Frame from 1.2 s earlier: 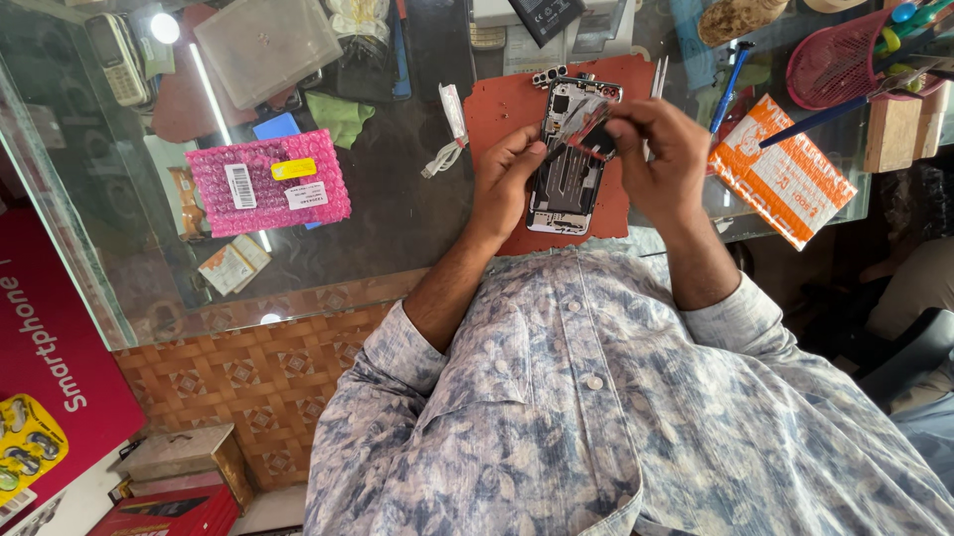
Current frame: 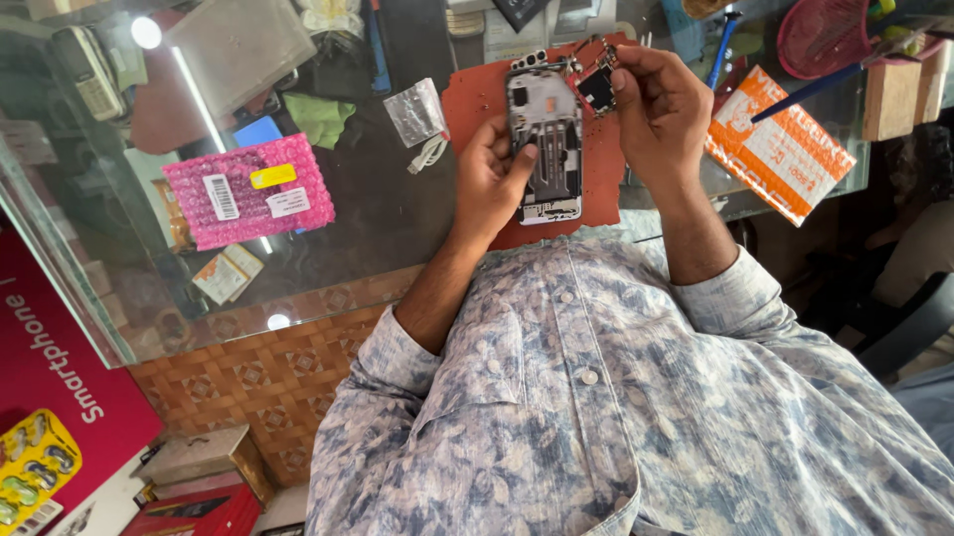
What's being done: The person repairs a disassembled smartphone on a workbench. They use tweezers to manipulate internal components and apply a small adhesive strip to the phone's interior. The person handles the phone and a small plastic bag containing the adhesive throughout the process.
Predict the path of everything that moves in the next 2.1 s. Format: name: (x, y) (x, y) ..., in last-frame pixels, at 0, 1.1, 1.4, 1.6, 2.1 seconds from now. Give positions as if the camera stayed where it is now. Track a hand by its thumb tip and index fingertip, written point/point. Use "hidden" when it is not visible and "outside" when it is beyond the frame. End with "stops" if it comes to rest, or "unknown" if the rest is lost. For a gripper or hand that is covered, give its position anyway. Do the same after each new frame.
small phone motherboard: (596, 83) (595, 104) stops
orange and white Mercury packet: (778, 146) (754, 171) (764, 205) (762, 186) (700, 102)
left hand: (534, 149)/(527, 121) (523, 164)/(509, 143) (522, 168)/(506, 146) (523, 166)/(504, 145) (520, 156)/(498, 139)
right hand: (615, 74)/(618, 56) (778, 205)/(807, 175) (793, 228)/(803, 197) (795, 213)/(802, 188) (712, 112)/(728, 92)

